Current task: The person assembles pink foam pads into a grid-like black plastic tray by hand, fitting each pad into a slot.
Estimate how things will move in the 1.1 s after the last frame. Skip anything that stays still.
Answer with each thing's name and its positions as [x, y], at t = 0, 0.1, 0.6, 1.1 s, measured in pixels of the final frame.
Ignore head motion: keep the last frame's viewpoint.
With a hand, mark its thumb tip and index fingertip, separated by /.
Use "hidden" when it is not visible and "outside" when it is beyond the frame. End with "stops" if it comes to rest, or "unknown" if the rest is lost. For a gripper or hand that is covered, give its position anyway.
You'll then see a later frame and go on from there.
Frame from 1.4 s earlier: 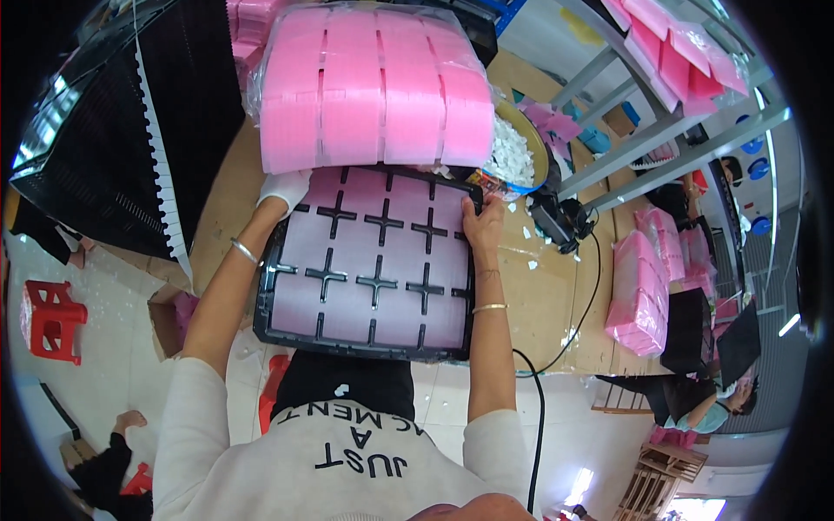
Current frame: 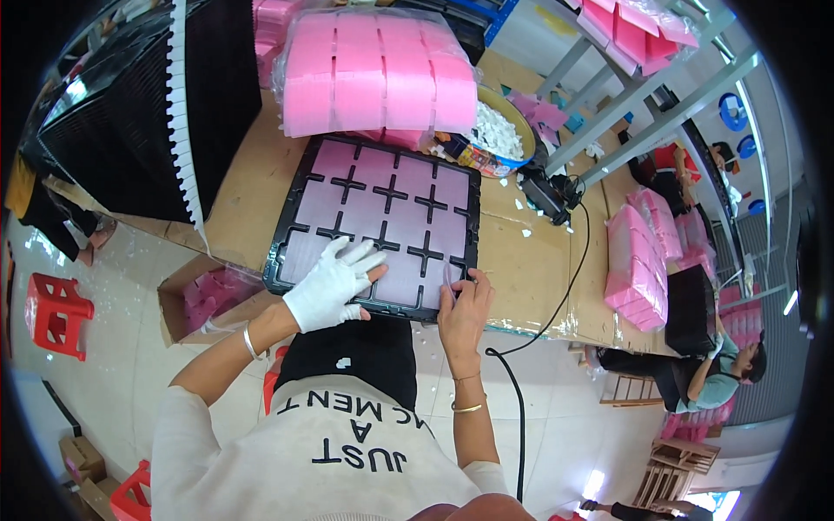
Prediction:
left hand: [367, 316]/[381, 266] [370, 321]/[389, 274] [370, 330]/[400, 279] [384, 346]/[431, 296]
right hand: [446, 288]/[457, 287] [449, 286]/[458, 286] [458, 295]/[466, 281] [465, 301]/[474, 285]

